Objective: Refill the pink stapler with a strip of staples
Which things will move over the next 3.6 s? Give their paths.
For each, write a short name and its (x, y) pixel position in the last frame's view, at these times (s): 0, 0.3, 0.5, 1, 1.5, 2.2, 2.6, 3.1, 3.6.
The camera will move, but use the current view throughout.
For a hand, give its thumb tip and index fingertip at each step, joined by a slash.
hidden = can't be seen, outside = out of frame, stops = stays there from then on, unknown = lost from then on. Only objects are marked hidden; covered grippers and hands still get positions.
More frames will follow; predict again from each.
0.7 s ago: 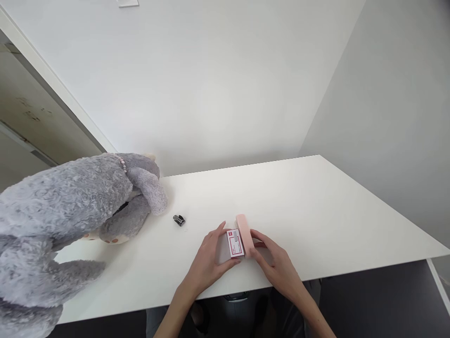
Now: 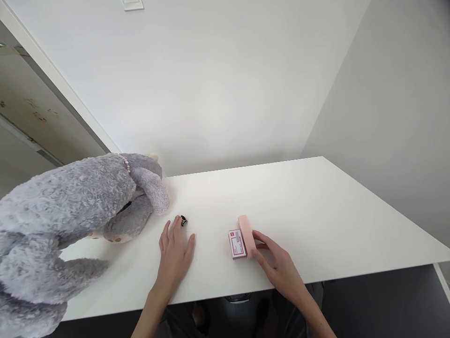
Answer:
pink stapler: (247, 236) (247, 235) (247, 236) (247, 236) (246, 236) (248, 235) (254, 233) (271, 228) (297, 221)
small black staple remover: (183, 221) (200, 218) (217, 222) (232, 224) (233, 224) (232, 225) (238, 225) (254, 219) (279, 212)
left hand: (193, 236)/(184, 217) (203, 239)/(199, 216) (214, 239)/(217, 218) (220, 240)/(229, 220) (215, 237)/(221, 218) (202, 236)/(206, 220) (203, 234)/(206, 220) (204, 233)/(207, 220) (207, 234)/(206, 220)
right hand: (255, 250)/(252, 233) (255, 250)/(252, 233) (255, 250)/(252, 233) (255, 249)/(251, 232) (255, 249)/(252, 233) (227, 264)/(217, 239) (240, 268)/(230, 241) (236, 250)/(232, 235) (274, 237)/(261, 225)

